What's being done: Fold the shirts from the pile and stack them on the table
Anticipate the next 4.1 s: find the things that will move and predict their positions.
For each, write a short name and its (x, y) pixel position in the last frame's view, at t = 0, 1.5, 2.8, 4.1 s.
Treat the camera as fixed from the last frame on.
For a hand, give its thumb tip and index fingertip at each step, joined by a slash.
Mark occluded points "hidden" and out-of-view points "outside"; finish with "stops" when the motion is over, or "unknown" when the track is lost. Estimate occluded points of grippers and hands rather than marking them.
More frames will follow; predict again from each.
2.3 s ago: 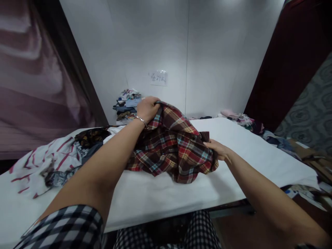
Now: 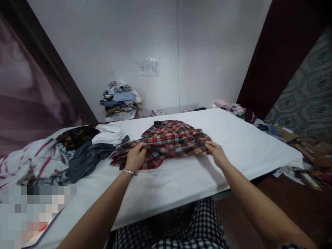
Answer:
red and brown plaid shirt: (166, 142) (163, 156) (161, 163) (167, 162)
left hand: (145, 149)/(149, 146) (147, 171)/(147, 164) (126, 166)/(126, 165) (138, 131)/(135, 128)
right hand: (204, 145)/(204, 145) (178, 181)/(172, 178) (207, 133)/(207, 133) (188, 123)/(188, 121)

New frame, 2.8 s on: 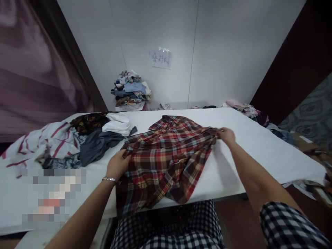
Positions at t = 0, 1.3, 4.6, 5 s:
red and brown plaid shirt: (166, 158) (171, 157) (168, 136) (176, 144)
left hand: (132, 156)/(132, 156) (146, 123)/(143, 120) (128, 147)/(126, 143) (123, 156)/(124, 154)
right hand: (216, 133)/(217, 133) (197, 121)/(197, 118) (213, 139)/(213, 137) (240, 158)/(237, 157)

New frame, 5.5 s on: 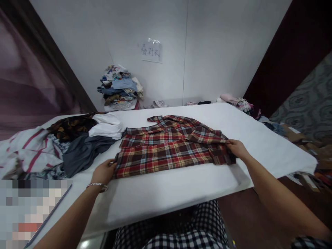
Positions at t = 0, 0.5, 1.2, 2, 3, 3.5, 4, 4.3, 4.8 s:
red and brown plaid shirt: (171, 146) (173, 145) (171, 146) (174, 146) (176, 147) (176, 150) (178, 151) (179, 152) (173, 155)
left hand: (114, 161)/(114, 159) (147, 156)/(148, 154) (147, 150)/(160, 154) (131, 158)/(132, 158) (122, 162)/(113, 163) (118, 173)/(118, 172) (138, 154)/(136, 148) (145, 152)/(143, 145) (145, 153)/(143, 148)
right hand: (226, 145)/(223, 146) (229, 136)/(226, 133) (214, 147)/(206, 136) (211, 158)/(206, 157) (223, 150)/(223, 151) (228, 155)/(228, 154) (198, 158)/(194, 148) (196, 146)/(193, 141) (179, 121)/(183, 121)

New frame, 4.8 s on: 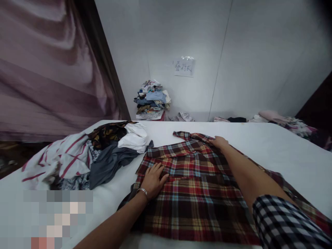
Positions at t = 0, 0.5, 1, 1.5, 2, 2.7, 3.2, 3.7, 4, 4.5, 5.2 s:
red and brown plaid shirt: (200, 185) (208, 194) (211, 193) (212, 183) (212, 182) (219, 211) (215, 204) (198, 181) (199, 180) (204, 182) (209, 185)
left hand: (166, 174)/(165, 167) (167, 174)/(165, 167) (168, 173)/(166, 166) (167, 160)/(167, 149) (162, 147)/(163, 147) (155, 188)/(163, 187) (154, 181)/(157, 181) (163, 142)/(162, 138) (149, 199)/(151, 190) (146, 187)/(141, 180) (163, 188)/(160, 184)
right hand: (209, 140)/(213, 141) (236, 199)/(230, 201) (194, 161)/(197, 164) (263, 86)/(260, 79) (293, 96)/(301, 78) outside (328, 154)/(313, 152) (245, 121)/(244, 119) (264, 198)/(256, 193) (257, 201)/(254, 197) (256, 204)/(258, 206)

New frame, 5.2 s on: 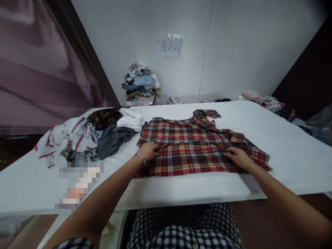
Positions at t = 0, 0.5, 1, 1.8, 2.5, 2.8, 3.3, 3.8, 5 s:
left hand: (158, 153)/(156, 152) (156, 155)/(159, 151) (155, 157)/(161, 151) (156, 140)/(157, 141) (161, 142)/(161, 142) (158, 143)/(158, 137) (145, 157)/(143, 152) (150, 147)/(148, 147) (164, 154)/(164, 144)
right hand: (224, 153)/(225, 155) (227, 154)/(226, 154) (231, 163)/(226, 158) (233, 149)/(229, 145) (233, 149)/(231, 149) (240, 153)/(237, 150) (220, 158)/(216, 151) (199, 161)/(196, 153) unknown

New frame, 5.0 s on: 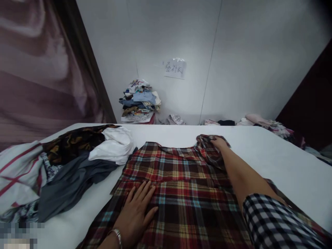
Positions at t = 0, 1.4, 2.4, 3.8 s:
red and brown plaid shirt: hidden (219, 218) (191, 219) (190, 198)
left hand: (156, 208)/(158, 187) (142, 193)/(144, 195) (159, 175)/(176, 177) unknown

